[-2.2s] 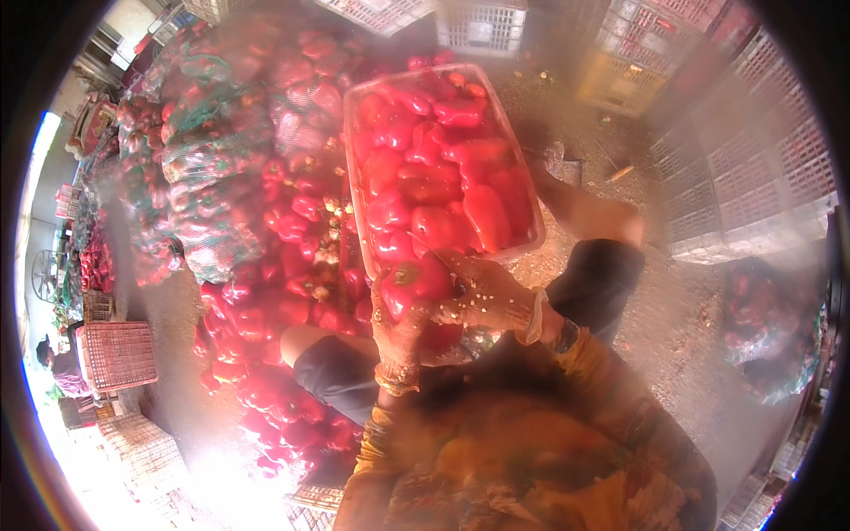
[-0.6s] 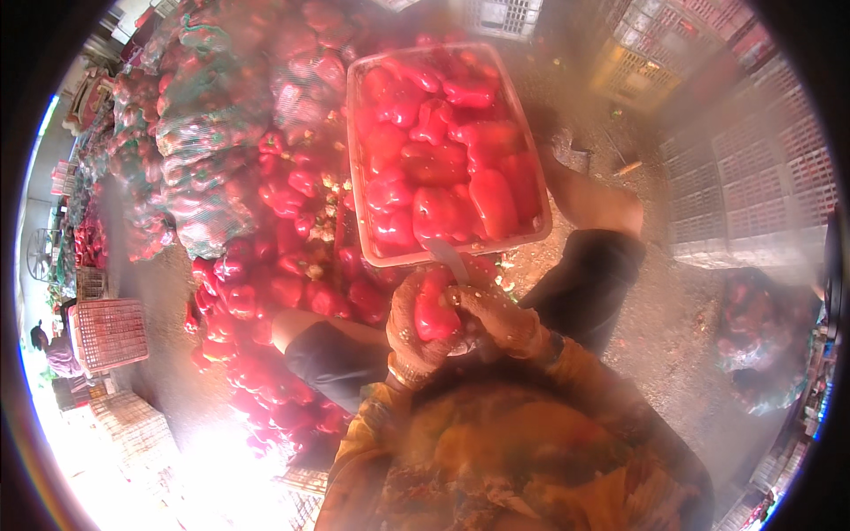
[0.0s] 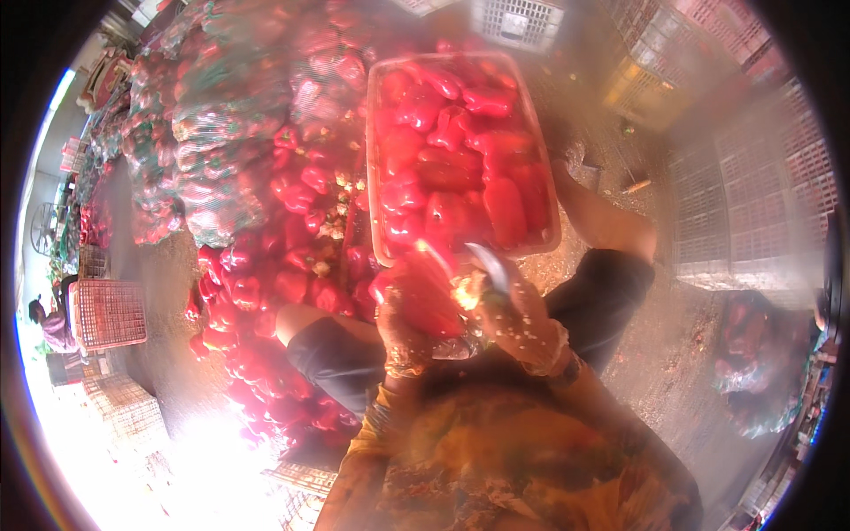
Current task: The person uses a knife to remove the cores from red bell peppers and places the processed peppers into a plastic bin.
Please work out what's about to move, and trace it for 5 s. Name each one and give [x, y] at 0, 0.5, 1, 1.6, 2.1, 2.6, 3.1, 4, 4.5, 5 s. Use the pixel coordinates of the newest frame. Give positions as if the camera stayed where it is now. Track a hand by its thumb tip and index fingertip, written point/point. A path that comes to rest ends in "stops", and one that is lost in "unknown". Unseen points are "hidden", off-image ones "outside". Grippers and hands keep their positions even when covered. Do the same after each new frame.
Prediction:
curved-blade knife: [491, 269] [482, 276] [520, 234] [561, 186] [565, 160] [569, 134] [572, 109] [586, 113] [514, 186] [434, 268]
red bell pepper: [418, 295] [423, 284] [399, 266] [359, 104] [522, 71] [527, 57] [472, 82] stops
red bell pepper half: hidden [460, 246] [470, 241] [583, 110] [584, 89] [565, 76] [464, 39] [495, 77] hidden hidden
left hand: [395, 289]/[414, 270] [406, 286]/[397, 261] [403, 302]/[401, 298] [352, 148]/[337, 130] [496, 103]/[492, 80] [491, 109]/[495, 78] [453, 47]/[447, 40] [512, 94]/[496, 77] [383, 173]/[377, 152] [334, 427]/[334, 422]
right hand: [473, 303]/[473, 252] [455, 291]/[466, 248] [488, 282]/[485, 263] [569, 131]/[563, 132] [561, 115]/[554, 115] [550, 106]/[538, 110] [554, 109]/[546, 106] [567, 111]/[560, 108] [566, 114]/[551, 118] [428, 281]/[429, 296]

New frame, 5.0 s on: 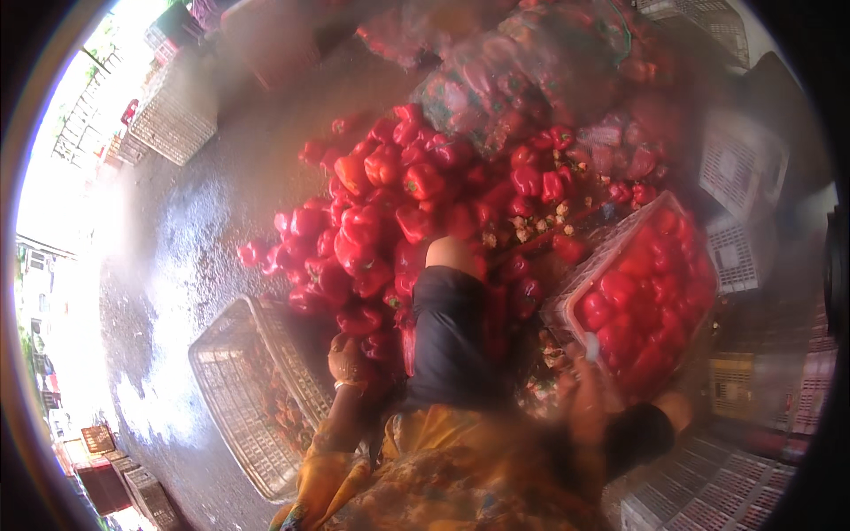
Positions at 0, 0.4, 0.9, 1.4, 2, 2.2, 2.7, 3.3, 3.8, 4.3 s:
curved-blade knife: [591, 349] [586, 373] [587, 378] [569, 309] [606, 349] [596, 343] [546, 359] [580, 357] [614, 355] [608, 367]
red bell pepper with green stem: hidden hidden [347, 254] [522, 301] [582, 315] [590, 321] [570, 313] [552, 368] [583, 350] [547, 377]
left hand: [351, 336]/[351, 331] [376, 274]/[365, 249] [358, 261]/[353, 245] [489, 276]/[504, 236] [584, 311]/[569, 264] [595, 333]/[581, 276] [568, 280]/[557, 257] [558, 312]/[576, 333] [582, 354]/[577, 302] [555, 359]/[571, 353]
right hand: [580, 351]/[565, 358] [569, 386]/[561, 379] [570, 390]/[567, 377] [544, 331]/[550, 306] [590, 359]/[599, 345] [557, 376]/[592, 352] [537, 365]/[540, 360] [560, 376]/[565, 359] [581, 365]/[623, 335] [575, 398]/[590, 355]

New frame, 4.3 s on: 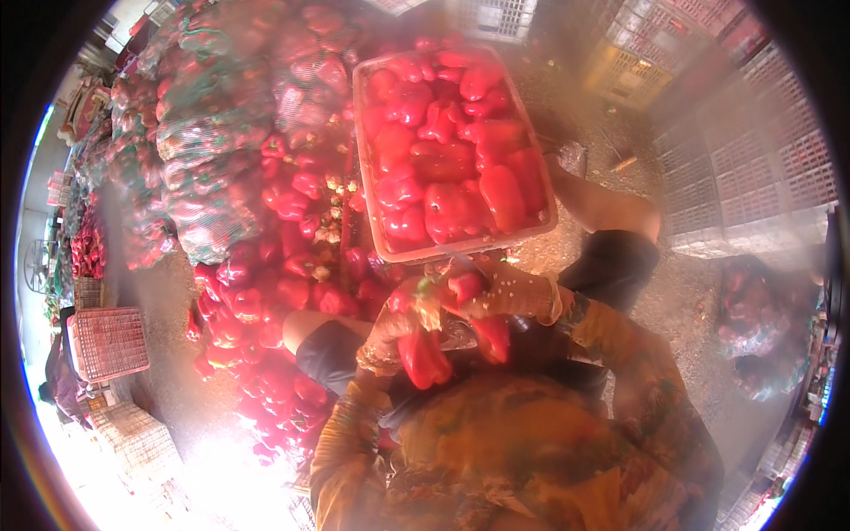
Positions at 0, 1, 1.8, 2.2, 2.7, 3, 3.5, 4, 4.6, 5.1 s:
curved-blade knife: [458, 260] [459, 151] [473, 182] [561, 134] [579, 145] [563, 137] [551, 148] [536, 145] [540, 134] hidden
red bell pepper with green stem: [422, 335] [427, 238] [470, 207] [354, 82] [383, 84] [384, 82] [345, 75] [388, 81] [380, 85] hidden
pale pepper core: [426, 299] [405, 222] [498, 172] [543, 151] [554, 159] [539, 152] [528, 165] [515, 162] [517, 153] hidden
left hand: [402, 325]/[428, 285] [426, 243]/[387, 224] [455, 234]/[460, 213] [358, 73]/[347, 73] [401, 98]/[373, 78] [398, 96]/[383, 76] [332, 79]/[325, 71] [409, 100]/[400, 96] [403, 97]/[383, 77] [277, 363]/[265, 349]
right hand: [462, 319]/[433, 274] [456, 162]/[442, 147] [473, 217]/[454, 198] [544, 156]/[534, 146] [532, 160]/[528, 153] [528, 152]/[530, 137] [534, 168]/[534, 152] [519, 162]/[519, 147] [514, 163]/[507, 154] [485, 274]/[475, 251]

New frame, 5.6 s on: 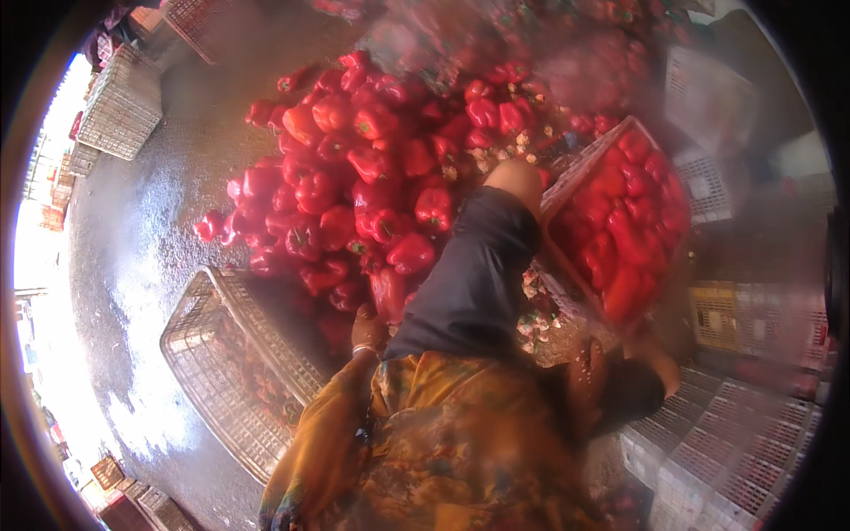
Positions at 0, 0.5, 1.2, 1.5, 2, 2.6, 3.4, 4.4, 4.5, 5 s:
curved-blade knife: hidden hidden [554, 237] [628, 268] [600, 312] [644, 266] [658, 229] [665, 241] [665, 238] [663, 226]
orange-red bell pepper: hidden hidden [500, 210] [644, 260] [643, 269] [638, 243] [632, 220] [634, 195] [624, 187] [623, 186]
orange-red bell pepper half: hidden hidden hidden hidden hidden hidden [643, 248] [643, 239] [650, 246] [636, 167]
left hand: [384, 312]/[371, 309] [397, 288]/[366, 279] [489, 241]/[433, 139] [622, 284]/[593, 171] [621, 235]/[623, 226] [619, 225]/[612, 203] [604, 207]/[600, 211] [618, 198]/[613, 182] [608, 172]/[601, 167] [605, 166]/[605, 165]
right hand: [574, 343]/[581, 335] [597, 348]/[599, 342] [541, 285]/[538, 266] [601, 307]/[611, 296] [587, 327]/[601, 303] [622, 277]/[639, 257] [646, 249]/[642, 219] [643, 235]/[645, 231] [656, 250]/[654, 247] [643, 175]/[650, 163]

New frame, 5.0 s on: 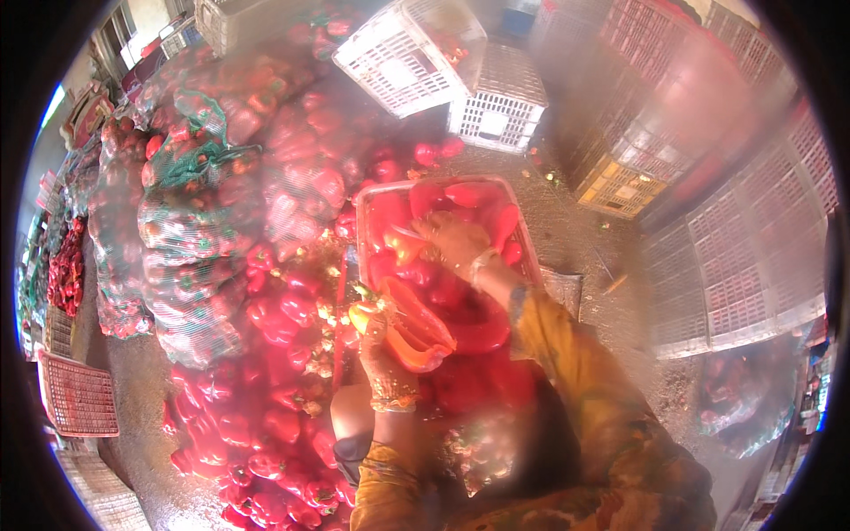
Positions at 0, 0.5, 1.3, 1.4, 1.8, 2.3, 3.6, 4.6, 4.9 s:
curved-blade knife: [484, 287] [467, 288] [482, 308] [480, 306] [567, 265] [565, 258] [491, 378] [507, 228] [467, 226]
orange-red bell pepper: [405, 325] [417, 319] [466, 341] [446, 334] [448, 284] [457, 260] [455, 270] [478, 228] [439, 219]
pale pepper core: hidden hidden hidden [468, 346] [541, 273] [535, 273] hidden hidden hidden
left hand: [374, 319]/[379, 299] [447, 323]/[403, 296] [472, 356]/[456, 325] [451, 355]/[447, 331] [445, 314]/[406, 260] [461, 265]/[431, 232] [386, 350]/[360, 339] [391, 364]/[362, 352] [388, 368]/[355, 355]
right hand: [423, 238]/[417, 214] [456, 329]/[456, 282] [477, 329]/[459, 317] [475, 331]/[457, 324] [559, 263]/[543, 259] [556, 262]/[541, 262] [487, 405]/[481, 376] [481, 261]/[487, 238] [455, 253]/[462, 210]

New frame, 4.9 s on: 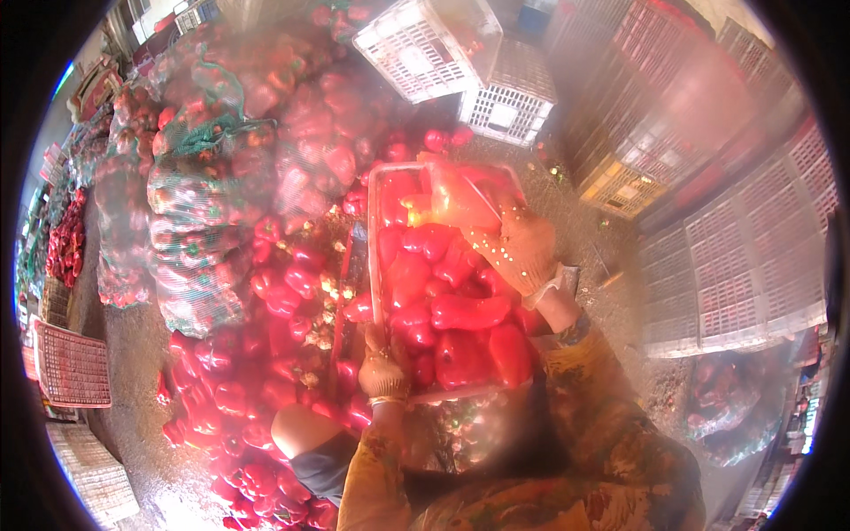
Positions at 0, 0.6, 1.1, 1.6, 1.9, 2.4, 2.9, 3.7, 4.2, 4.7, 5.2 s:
curved-blade knife: [486, 203] [448, 220] [367, 234] [424, 191] [473, 213] [483, 300] [514, 297] [512, 360] [505, 367] [493, 418] [473, 431]
orange-red bell pepper: [458, 196] [435, 219] [323, 307] [332, 339] stops
orange-red bell pepper half: [420, 210] [420, 210] [420, 210] [408, 201] [332, 351] [329, 381] [327, 400] stops
left hand: [395, 338]/[364, 324] [395, 335]/[368, 325] [402, 336]/[375, 322] [400, 334]/[378, 324] [397, 334]/[378, 327] [322, 405]/[291, 385] [351, 504]/[347, 500] [349, 438]/[345, 438] [347, 436]/[330, 441] [349, 448]/[332, 446] [349, 458]/[334, 453]
right hand: [473, 227]/[482, 188] [469, 239]/[463, 203] [389, 249]/[376, 223] [428, 215]/[422, 182] [469, 254]/[465, 223] [474, 317]/[478, 314] [499, 311]/[502, 329] [509, 377]/[510, 388] [500, 388]/[499, 393] [490, 447]/[485, 447] [478, 457]/[477, 446]

